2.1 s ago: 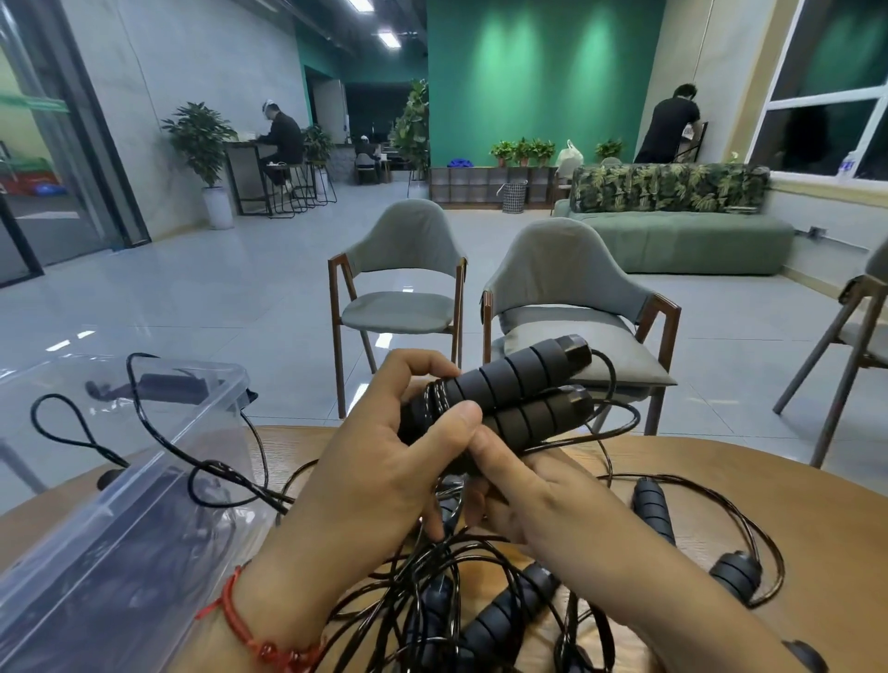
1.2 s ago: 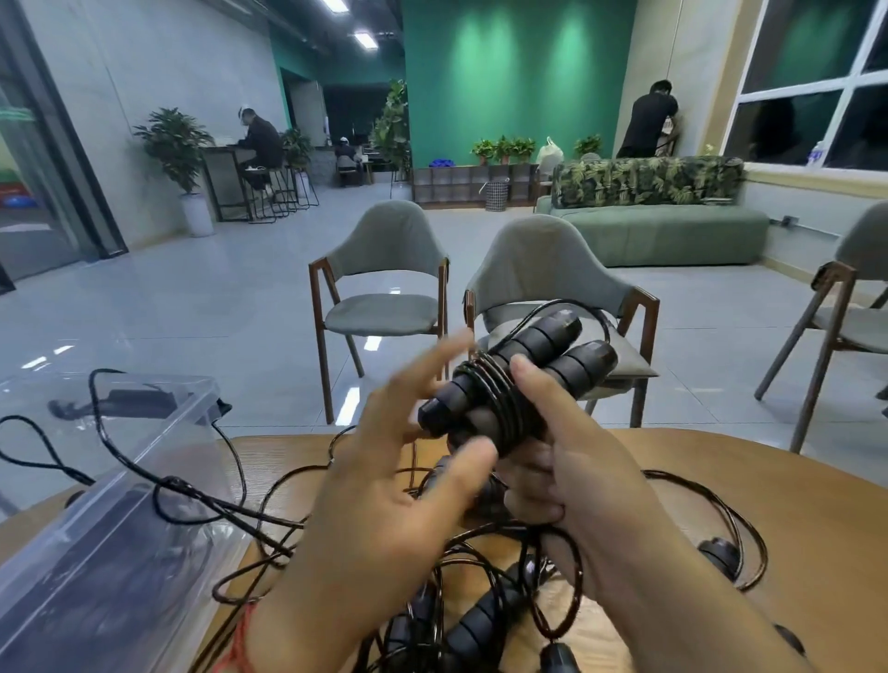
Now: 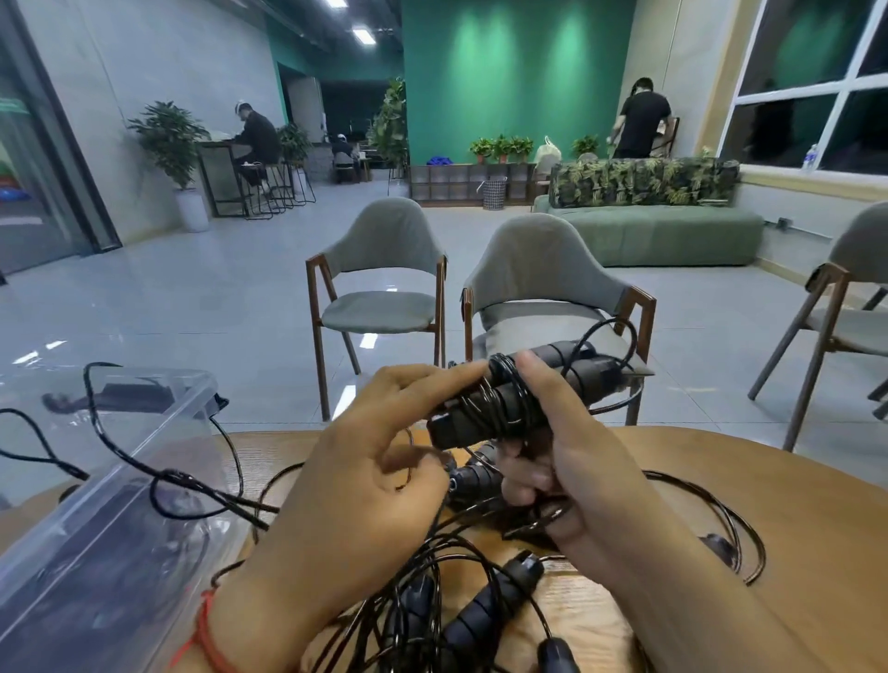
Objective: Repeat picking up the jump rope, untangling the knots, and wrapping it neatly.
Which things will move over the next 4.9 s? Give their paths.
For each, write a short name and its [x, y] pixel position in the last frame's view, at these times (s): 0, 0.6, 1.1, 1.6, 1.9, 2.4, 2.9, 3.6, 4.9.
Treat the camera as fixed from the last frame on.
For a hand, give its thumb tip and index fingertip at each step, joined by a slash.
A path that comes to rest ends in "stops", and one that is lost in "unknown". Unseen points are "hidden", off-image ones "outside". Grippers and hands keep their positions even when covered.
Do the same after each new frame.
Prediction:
black jump rope with foam handles: [520, 393] [476, 412] [256, 266] [373, 354] [482, 488] [490, 500] [435, 508] [366, 483] [413, 406]
left hand: [439, 457]/[486, 370] [455, 430]/[462, 379] [238, 298]/[220, 254] [390, 392]/[367, 315] [478, 502]/[505, 444] [499, 527]/[495, 424] [396, 483]/[429, 414] [350, 472]/[367, 358] [465, 443]/[437, 404]
right hand: [522, 357]/[477, 406] [474, 410]/[456, 496] [479, 440]/[477, 476] [458, 454]/[466, 481] [480, 431]/[490, 463] [495, 443]/[526, 457] [491, 470]/[509, 485] [502, 483]/[479, 407] [485, 471]/[459, 440]

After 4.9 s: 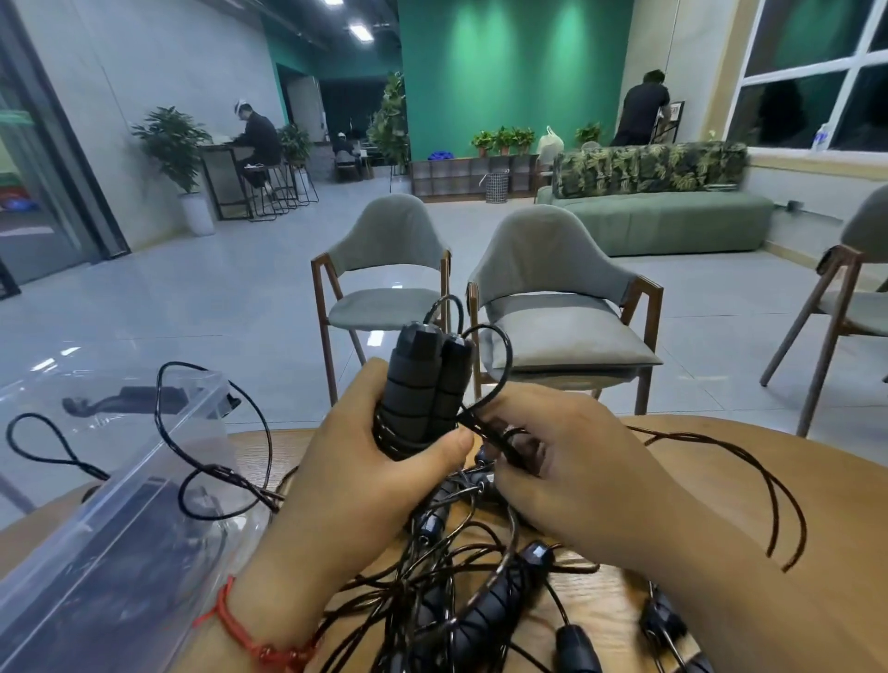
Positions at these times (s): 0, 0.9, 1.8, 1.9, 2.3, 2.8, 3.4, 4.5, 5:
black jump rope with foam handles: [420, 400] [155, 344] [386, 380] [400, 383] [409, 374] [473, 446] [451, 437] [529, 563] [513, 458]
left hand: [472, 435]/[444, 397] [206, 308]/[175, 313] [442, 400]/[422, 362] [454, 408]/[439, 368] [448, 384]/[426, 376] [454, 451]/[465, 486] [461, 425]/[453, 390] [480, 592]/[525, 453] [491, 511]/[513, 393]
right hand: [493, 461]/[467, 432] [616, 422]/[608, 369] [474, 418]/[461, 350] [465, 420]/[444, 398] [473, 421]/[469, 419] [485, 474]/[492, 427] [496, 439]/[497, 394] [557, 503]/[558, 464] unknown

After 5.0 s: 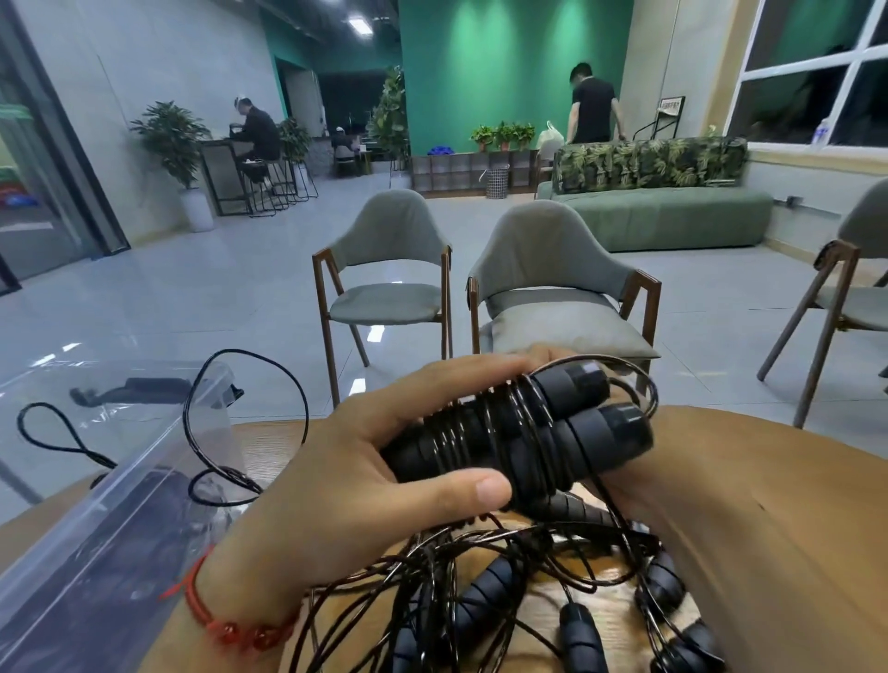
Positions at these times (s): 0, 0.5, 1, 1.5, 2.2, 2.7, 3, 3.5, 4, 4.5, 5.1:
black jump rope with foam handles: [513, 437] [464, 369] [453, 382] [438, 372] [469, 441] [506, 456] [510, 445] [474, 414] [448, 472] [223, 410] outside
left hand: [493, 486]/[513, 377] [473, 410]/[461, 332] [466, 421]/[482, 338] [457, 400]/[450, 370] [489, 487]/[474, 372] [519, 506]/[515, 341] [517, 500]/[512, 382] [450, 382]/[473, 365] [441, 403]/[509, 435] [308, 404]/[255, 322] outside

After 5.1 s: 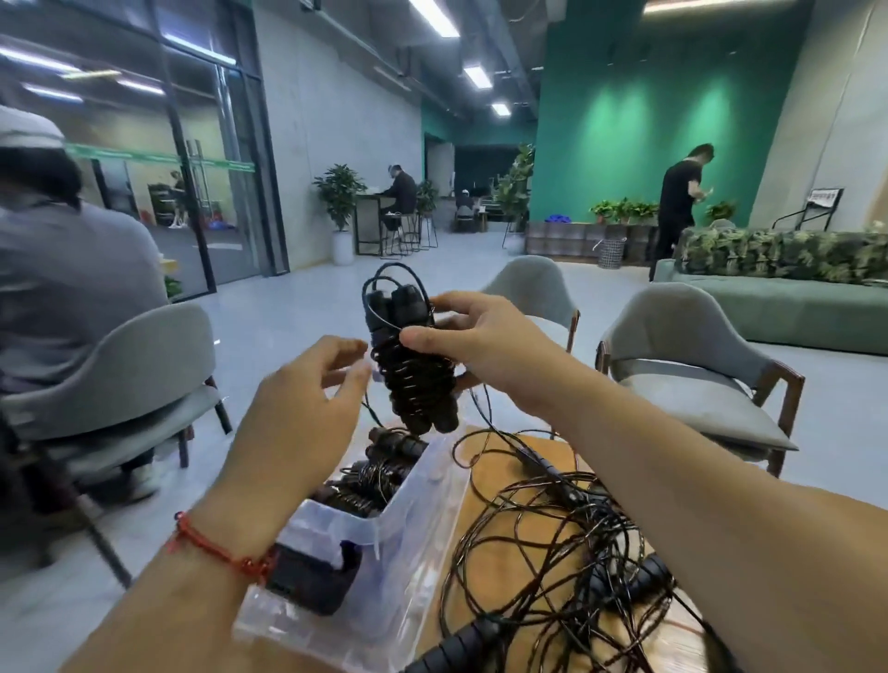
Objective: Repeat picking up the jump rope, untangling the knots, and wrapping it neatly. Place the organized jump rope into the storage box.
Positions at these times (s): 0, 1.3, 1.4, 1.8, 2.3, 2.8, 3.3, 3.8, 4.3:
black jump rope with foam handles: [413, 361] [401, 433] [402, 434] [396, 430] stops
tangled bunch of black jump ropes: [576, 562] [576, 562] [576, 562] [576, 562] [576, 562] [576, 562] [576, 562] [583, 583] [591, 583]
left hand: [364, 358]/[369, 341] [323, 426]/[334, 418] [325, 426]/[335, 419] [325, 431]/[336, 417] [355, 406]/[361, 398] [547, 407]/[547, 394] [627, 472]/[631, 480] [609, 514]/[599, 518] [633, 512]/[624, 513]
right hand: [406, 335]/[412, 316] [403, 429]/[409, 411] [407, 430]/[407, 413] [410, 433]/[401, 409] [431, 379]/[421, 368] [566, 391]/[553, 374] [711, 482]/[688, 472] [656, 511]/[645, 497] [654, 504]/[637, 470]

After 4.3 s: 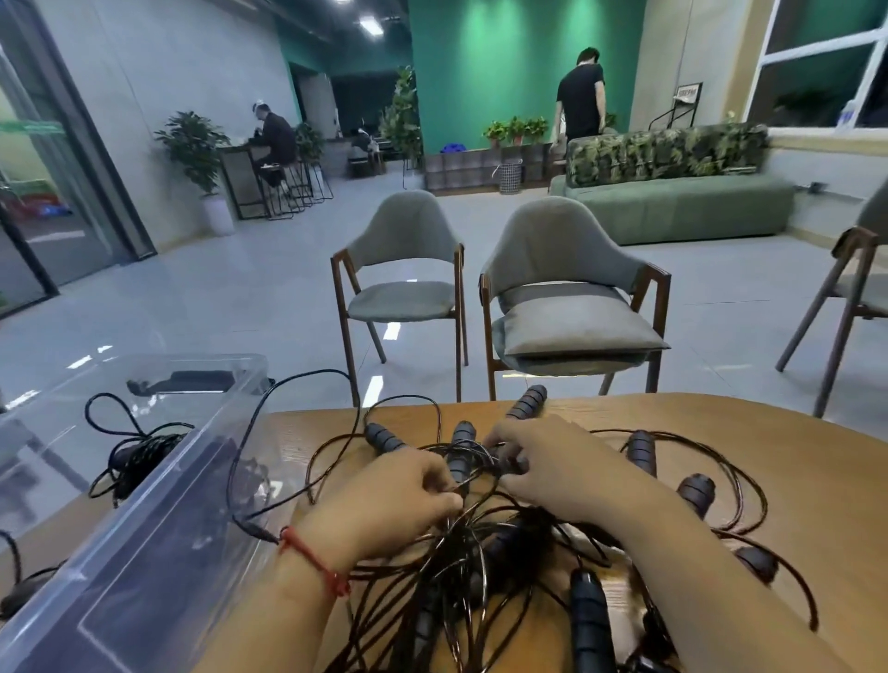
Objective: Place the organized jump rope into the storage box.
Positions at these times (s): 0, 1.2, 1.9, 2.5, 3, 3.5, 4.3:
tangled bunch of black jump ropes: [479, 548] [483, 536] [488, 533] [498, 522] [484, 503] [474, 506] [497, 450]
left hand: [470, 496]/[463, 498] [421, 356]/[445, 384] [433, 458]/[444, 445] [462, 390]/[483, 449] [415, 283]/[459, 293] [420, 270]/[462, 287] outside/[255, 63]
right hand: [500, 474]/[480, 437] [463, 462]/[465, 453] [479, 440]/[468, 432] [534, 349]/[539, 361] [508, 376]/[507, 415] [459, 410]/[465, 383] outside

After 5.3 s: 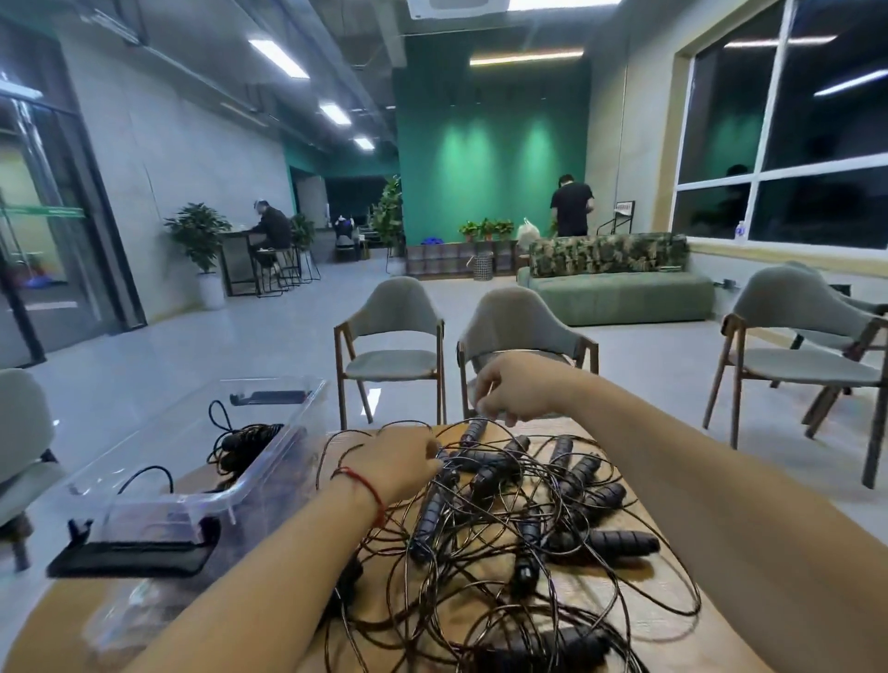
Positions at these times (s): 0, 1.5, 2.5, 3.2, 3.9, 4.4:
tangled bunch of black jump ropes: [499, 520] [474, 592] [493, 594] [498, 597] [493, 612] [481, 586]
left hand: [446, 458]/[438, 457] [404, 359]/[428, 376] [454, 468]/[443, 386] [493, 465]/[487, 503] [536, 401]/[553, 417] [419, 222]/[449, 243]
right hand: [487, 406]/[480, 411] [477, 416]/[452, 405] [524, 318]/[502, 344] [587, 334]/[557, 360] [531, 283]/[473, 320] [459, 417]/[445, 441]

